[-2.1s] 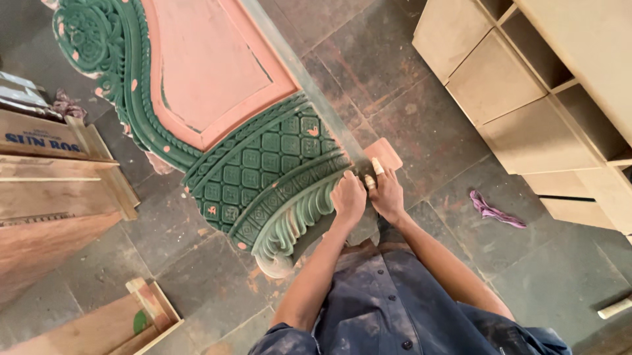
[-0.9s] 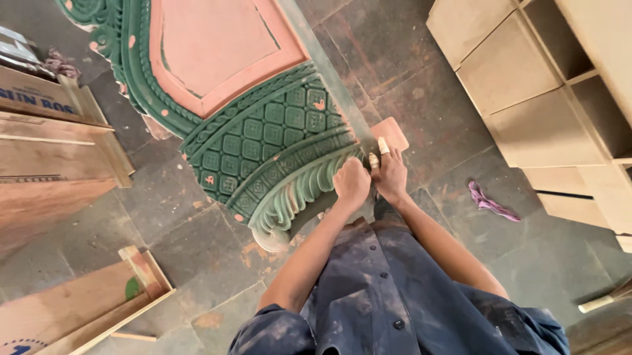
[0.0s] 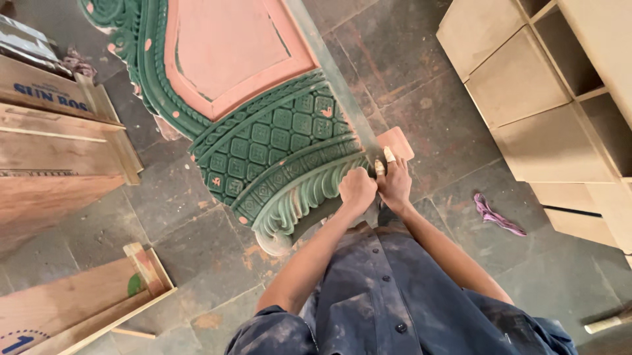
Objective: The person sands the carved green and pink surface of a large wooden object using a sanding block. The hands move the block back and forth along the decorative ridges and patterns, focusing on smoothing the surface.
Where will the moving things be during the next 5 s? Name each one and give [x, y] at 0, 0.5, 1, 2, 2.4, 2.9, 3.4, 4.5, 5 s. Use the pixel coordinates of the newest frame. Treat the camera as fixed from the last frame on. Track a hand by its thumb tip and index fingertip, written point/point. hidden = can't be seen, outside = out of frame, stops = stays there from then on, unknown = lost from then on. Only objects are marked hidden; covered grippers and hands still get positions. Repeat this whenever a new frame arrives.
left hand: [367, 178]/[362, 181] [365, 179]/[359, 182] [365, 177]/[359, 182] [369, 177]/[365, 179] [369, 181]/[363, 184] [371, 184]/[365, 186] [369, 177]/[363, 180] [363, 178]/[361, 176] [355, 178]/[348, 180]

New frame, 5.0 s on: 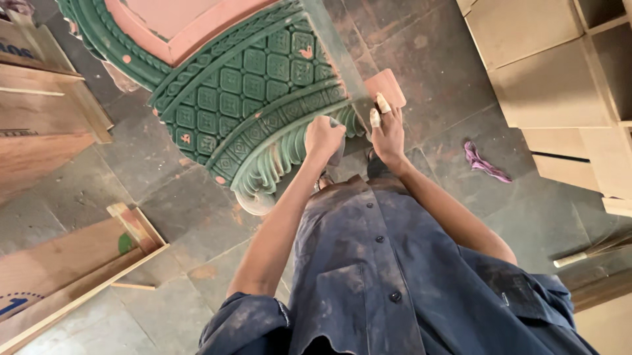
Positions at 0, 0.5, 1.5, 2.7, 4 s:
small grey piece of sandpaper: [336, 124] [339, 126] [345, 129] [338, 140] [339, 128]
left hand: [344, 128]/[337, 130] [350, 135]/[343, 136] [351, 138]/[338, 138] [346, 144]/[335, 144] [347, 138]/[332, 139]
right hand: [372, 110]/[377, 92] [373, 116]/[379, 97] [369, 127]/[378, 103] [374, 128]/[380, 107] [373, 127]/[377, 109]

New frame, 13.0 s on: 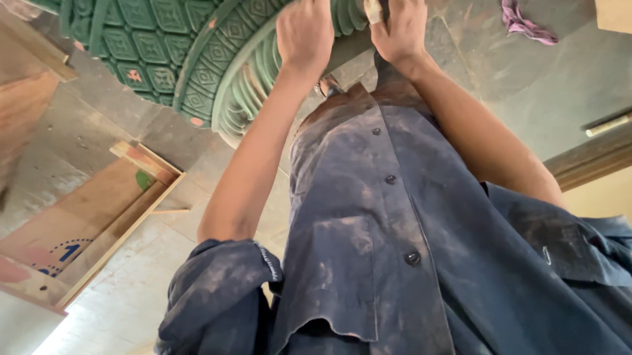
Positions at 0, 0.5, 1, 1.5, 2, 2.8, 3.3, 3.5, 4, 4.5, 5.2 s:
small grey piece of sandpaper: hidden hidden hidden [307, 59] [347, 44] [382, 20] [411, 5] outside outside hidden hidden

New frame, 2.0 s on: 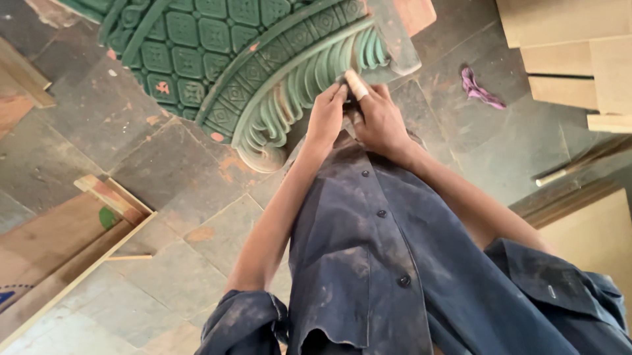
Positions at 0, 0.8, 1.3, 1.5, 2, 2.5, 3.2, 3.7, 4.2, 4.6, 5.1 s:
small grey piece of sandpaper: [348, 92] [374, 77] [399, 67] [401, 44] [389, 3] hidden hidden [387, 42] [383, 40] [375, 41] [366, 43]
left hand: [344, 87]/[355, 93] [341, 81]/[346, 81] [346, 76]/[351, 74] [351, 67]/[355, 65] [348, 60]/[352, 59] [364, 77]/[361, 71] [373, 76]/[377, 69] [361, 87]/[365, 79] [363, 85]/[368, 77] [360, 97]/[366, 88] [355, 104]/[364, 97]
right hand: [357, 115]/[352, 72] [381, 99]/[380, 73] [412, 76]/[400, 50] [417, 58]/[400, 42] [421, 24]/[401, 23] [418, 23]/[394, 28] [407, 15]/[385, 24] [417, 58]/[393, 62] [407, 44]/[384, 56] [406, 51]/[382, 65] [400, 35]/[377, 57]

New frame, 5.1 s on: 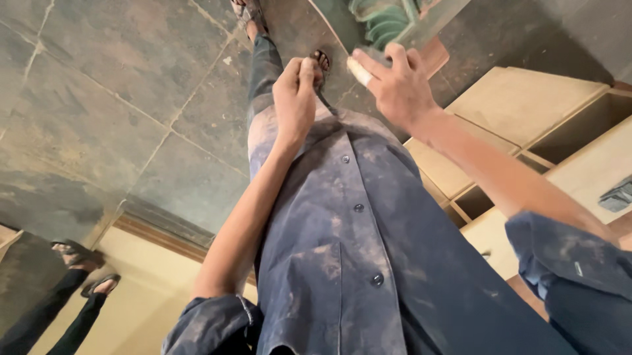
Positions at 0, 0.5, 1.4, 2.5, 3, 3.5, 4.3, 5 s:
small grey piece of sandpaper: [371, 55] [367, 85] [405, 45] hidden [355, 77] [395, 39] [333, 65] [315, 27]
left hand: [309, 61]/[317, 70] [324, 70]/[327, 84] [322, 58]/[320, 78] [337, 57]/[330, 77] [331, 55]/[329, 75] [329, 59]/[326, 77] [337, 70]/[320, 67] [329, 54]/[317, 46]
right hand: [382, 89]/[359, 72] [380, 103]/[362, 90] [403, 82]/[398, 57] [381, 90]/[372, 69] [376, 82]/[363, 57] [377, 73]/[373, 43] [354, 94]/[368, 70] [355, 79]/[385, 66]

